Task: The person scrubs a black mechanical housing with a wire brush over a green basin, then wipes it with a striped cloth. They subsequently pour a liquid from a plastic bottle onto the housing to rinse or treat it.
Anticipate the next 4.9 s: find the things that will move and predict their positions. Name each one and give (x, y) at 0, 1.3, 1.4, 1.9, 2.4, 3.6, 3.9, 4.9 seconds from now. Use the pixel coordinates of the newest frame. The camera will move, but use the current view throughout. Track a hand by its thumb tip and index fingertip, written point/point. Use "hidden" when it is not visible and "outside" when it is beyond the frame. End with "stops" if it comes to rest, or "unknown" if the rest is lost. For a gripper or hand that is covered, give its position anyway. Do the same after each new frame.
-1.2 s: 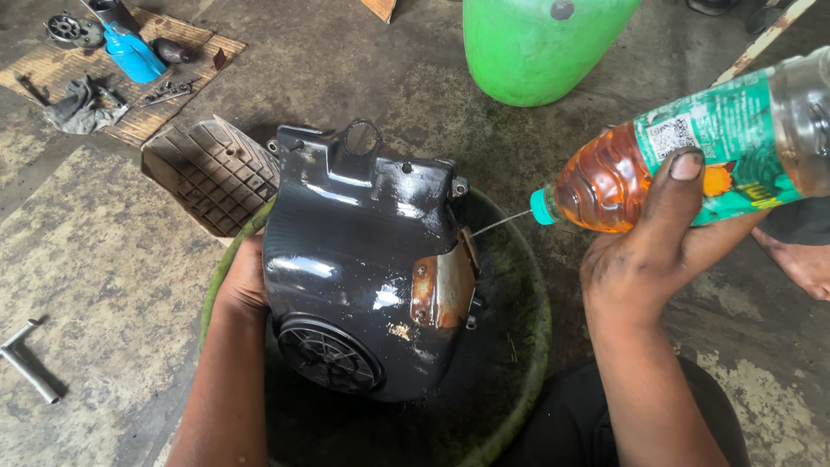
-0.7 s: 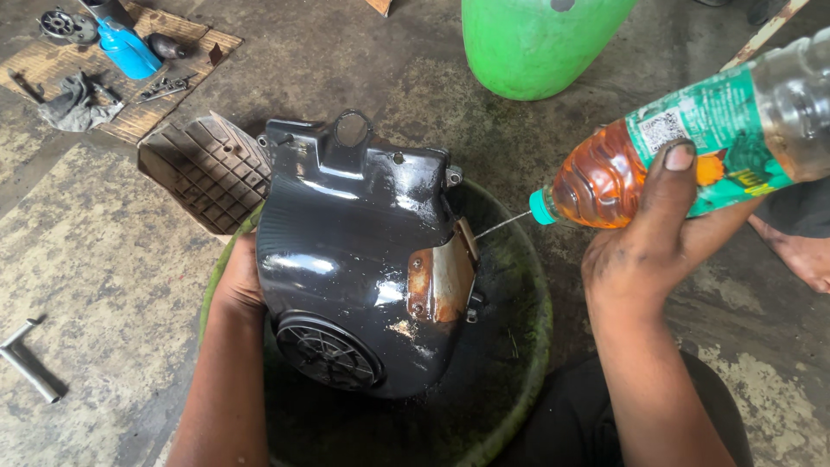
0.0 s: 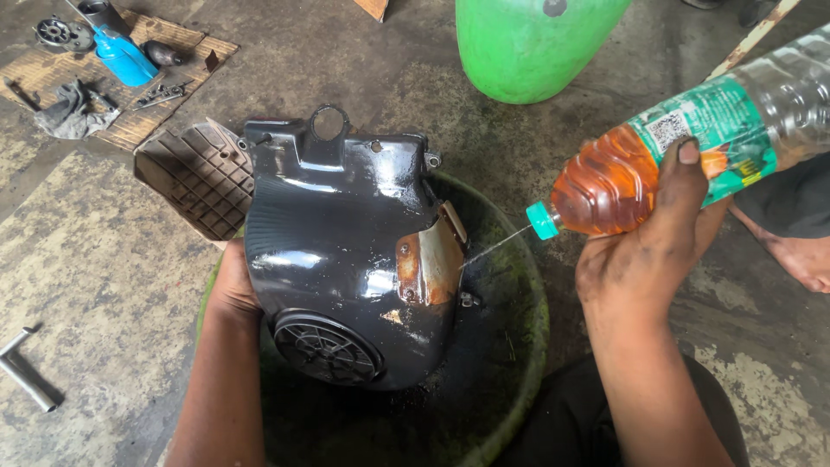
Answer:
black plastic fan housing: (348, 253) (333, 222) (326, 238) (329, 239) (323, 241) (277, 223) (287, 228) (282, 229)
plastic bottle with teal label: (694, 145) (713, 141) (709, 124) (622, 151) (590, 180) (610, 191) (606, 194) (606, 200)
left hand: (262, 208)/(291, 216) (245, 219)/(256, 212) (239, 248)/(244, 246) (234, 269)/(249, 261) (231, 270)/(245, 259) (186, 298)/(196, 279) (198, 294)/(203, 274) (199, 291)/(203, 275)
right hand: (690, 158)/(689, 150) (687, 160)/(750, 136) (657, 147)/(744, 118) (586, 176)/(625, 143) (555, 207)/(615, 163) (562, 217)/(629, 179) (561, 221)/(625, 181) (553, 232)/(613, 192)

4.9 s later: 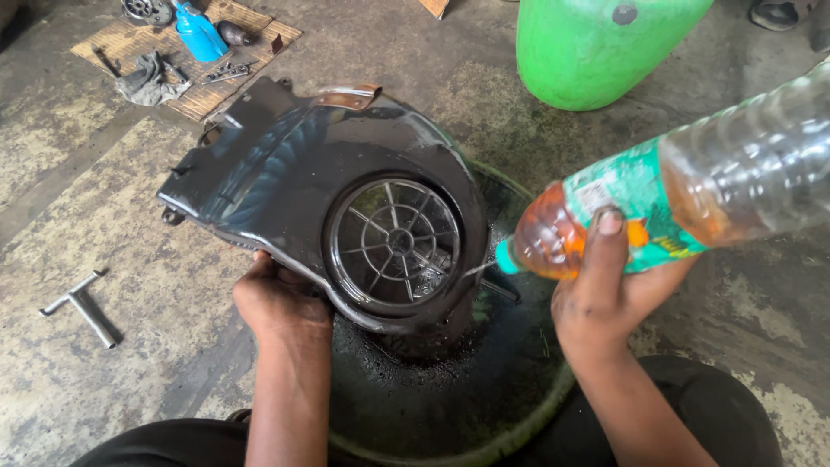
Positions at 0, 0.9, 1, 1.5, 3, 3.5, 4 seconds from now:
black plastic fan housing: (340, 201) (356, 197) (364, 199) (407, 207) (441, 212) (441, 207) (453, 189)
plastic bottle with teal label: (668, 195) (685, 210) (721, 198) (748, 180) (718, 213) (718, 200) (740, 201)
left hand: (261, 248)/(268, 233) (277, 247)/(285, 228) (292, 250)/(303, 218) (323, 220)/(332, 208) (397, 204)/(396, 201) (394, 188)/(399, 183) (419, 199)/(418, 187)
right hand: (611, 221)/(675, 189) (640, 231)/(707, 199) (709, 215)/(777, 188) (749, 204)/(813, 179) (731, 249)/(794, 208) (688, 217)/(780, 187) (727, 221)/(790, 190)

